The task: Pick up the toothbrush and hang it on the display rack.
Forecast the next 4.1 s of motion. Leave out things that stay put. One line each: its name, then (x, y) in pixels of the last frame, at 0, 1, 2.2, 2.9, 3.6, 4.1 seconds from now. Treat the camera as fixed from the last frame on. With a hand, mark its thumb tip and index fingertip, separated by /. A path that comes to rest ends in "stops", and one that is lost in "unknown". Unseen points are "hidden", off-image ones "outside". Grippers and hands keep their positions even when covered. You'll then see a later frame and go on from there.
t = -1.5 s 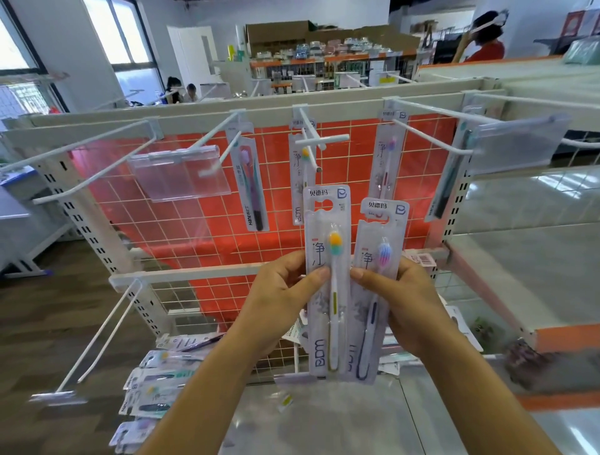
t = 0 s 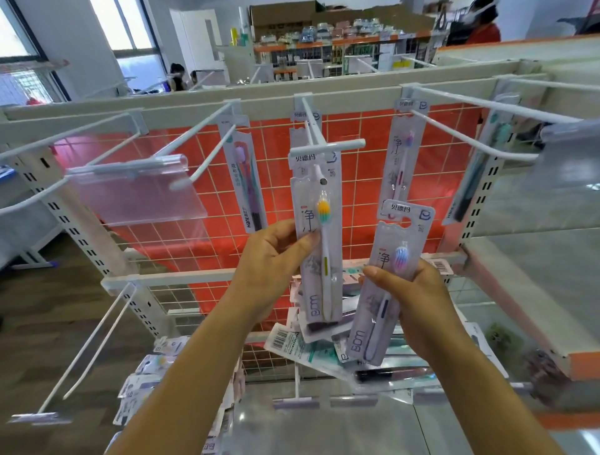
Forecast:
packaged toothbrush with yellow head: (319, 239) (306, 177) (299, 179) stops
packaged toothbrush with blue-pink head: (388, 283) (374, 293) (364, 403) (364, 442) (393, 431) (414, 435)
left hand: (314, 234)/(327, 221) (303, 170)/(311, 175) (357, 412)/(358, 370) (358, 450)/(360, 428) (390, 447)/(388, 421) (411, 442)/(414, 440)
right hand: (364, 267)/(366, 260) (351, 278)/(352, 268) (352, 389)/(352, 371) (350, 447)/(355, 436) (390, 425)/(400, 420) (416, 425)/(425, 415)

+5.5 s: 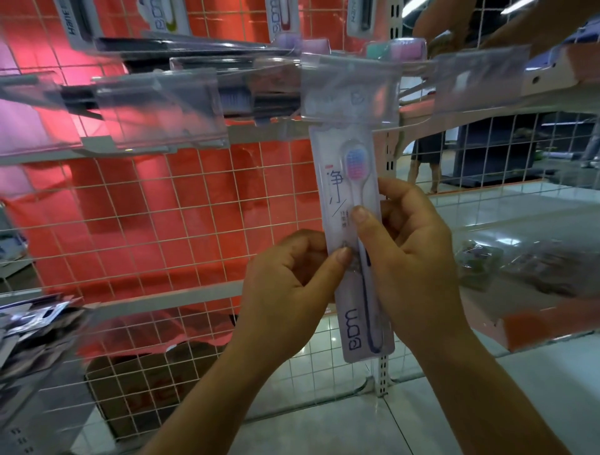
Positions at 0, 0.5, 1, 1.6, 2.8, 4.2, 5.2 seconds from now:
packaged toothbrush with blue-pink head: (354, 230) (334, 234) (320, 222) (285, 244) (59, 265) (172, 209) (173, 205)
left hand: (350, 251)/(354, 246) (330, 245)/(334, 248) (315, 239)/(319, 240) (287, 268)/(295, 262) (78, 271)/(114, 261) (129, 272)/(134, 265) (176, 265)/(182, 264)
right hand: (354, 205)/(359, 178) (332, 204)/(339, 187) (321, 205)/(330, 186) (294, 233)/(300, 214) (93, 243)/(92, 232) (180, 196)/(185, 198) (194, 253)/(202, 258)

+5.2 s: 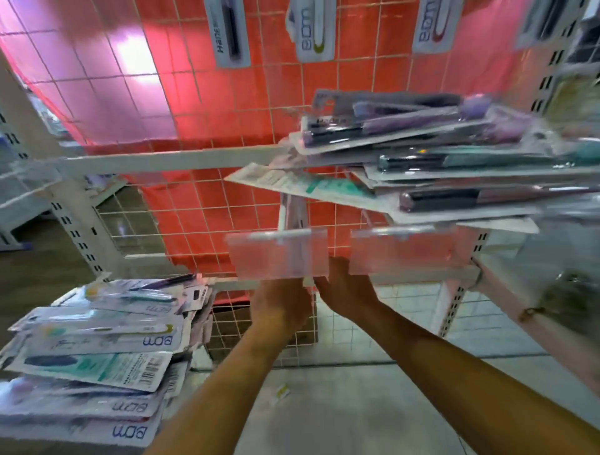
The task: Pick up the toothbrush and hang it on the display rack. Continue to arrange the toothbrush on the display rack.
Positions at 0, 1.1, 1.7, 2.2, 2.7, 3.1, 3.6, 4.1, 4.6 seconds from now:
packaged purple and black Hane toothbrush: (394, 127) (394, 127) hidden hidden (400, 40) (383, 11) outside (398, 16) (409, 24)
packaged toothbrush with blue-pink head: (386, 101) (386, 101) hidden hidden outside outside outside outside outside
left hand: (302, 279)/(301, 273) (382, 138)/(404, 125) (417, 145)/(397, 121) (377, 138)/(384, 118) (369, 26)/(376, 45) outside outside outside outside/(432, 4)
right hand: (315, 269)/(319, 272) (454, 192)/(430, 190) (429, 83)/(411, 67) (404, 111)/(386, 108) outside outside outside outside outside

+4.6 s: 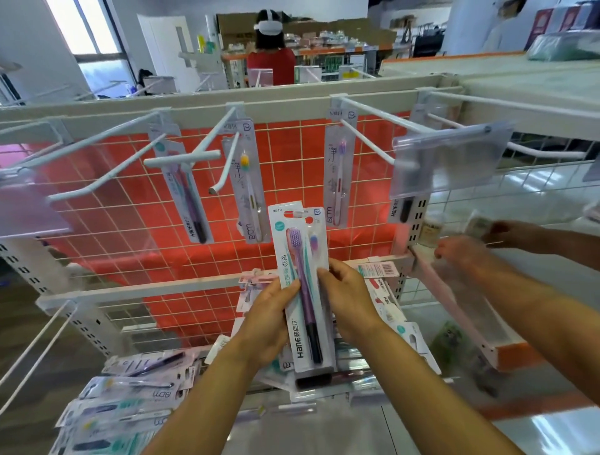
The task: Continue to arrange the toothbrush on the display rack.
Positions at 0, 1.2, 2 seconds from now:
packaged purple and black Hane toothbrush: (298, 286) (173, 285) (114, 267)
packaged toothbrush with blue-pink head: (321, 277) (209, 273) (186, 268)
left hand: (300, 281)/(311, 270) (176, 267)/(192, 266) (130, 261)/(141, 252)
right hand: (316, 268)/(302, 263) (227, 255)/(215, 255) (210, 252)/(196, 251)

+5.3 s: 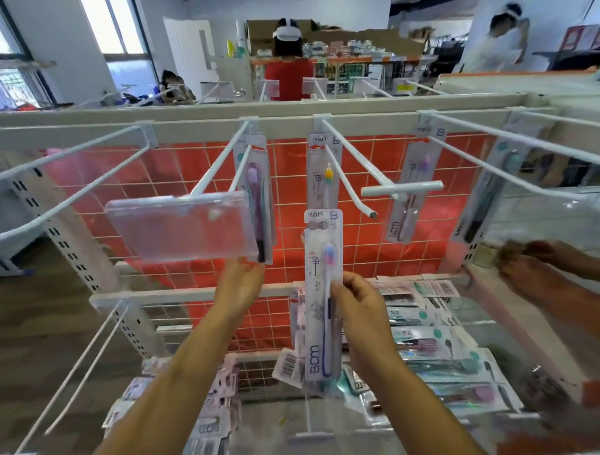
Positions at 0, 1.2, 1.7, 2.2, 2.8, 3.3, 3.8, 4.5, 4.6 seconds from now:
packaged purple and black Hane toothbrush: (255, 202) (253, 189) stops
packaged toothbrush with blue-pink head: (323, 296) (331, 447) outside outside outside outside outside outside outside
left hand: (261, 259)/(263, 259) (323, 441)/(333, 438) outside outside outside outside outside outside outside
right hand: (331, 280)/(318, 282) (347, 432)/(330, 421) outside outside outside outside outside outside outside

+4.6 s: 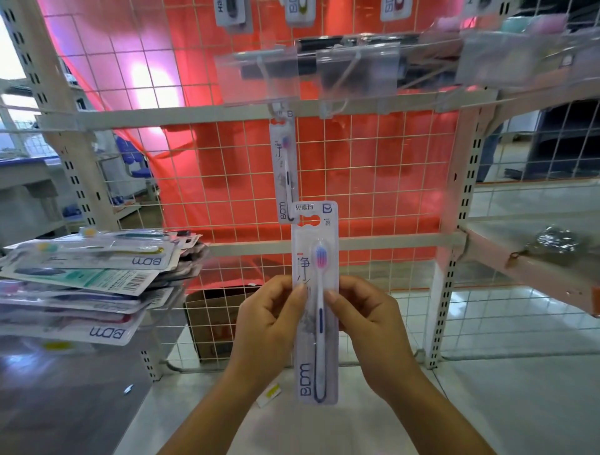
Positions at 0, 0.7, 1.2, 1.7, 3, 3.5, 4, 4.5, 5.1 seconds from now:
packaged toothbrush with blue-pink head: (316, 303) (295, 237) (281, 184) (273, 178) (284, 169) (282, 166) (297, 166) (298, 165) (278, 160)
left hand: (304, 286)/(316, 284) (284, 231)/(297, 230) (266, 174)/(281, 177) (260, 175)/(275, 181) (279, 225)/(277, 215) (281, 244)/(283, 239) (286, 246)/(290, 240) (287, 250)/(292, 242) (295, 235)/(299, 232)
right hand: (326, 290)/(313, 281) (310, 233)/(298, 222) (295, 184)/(284, 180) (287, 181)/(277, 182) (293, 171)/(292, 182) (290, 168)/(289, 180) (309, 168)/(305, 174) (319, 177)/(311, 175) (316, 226)/(313, 235)

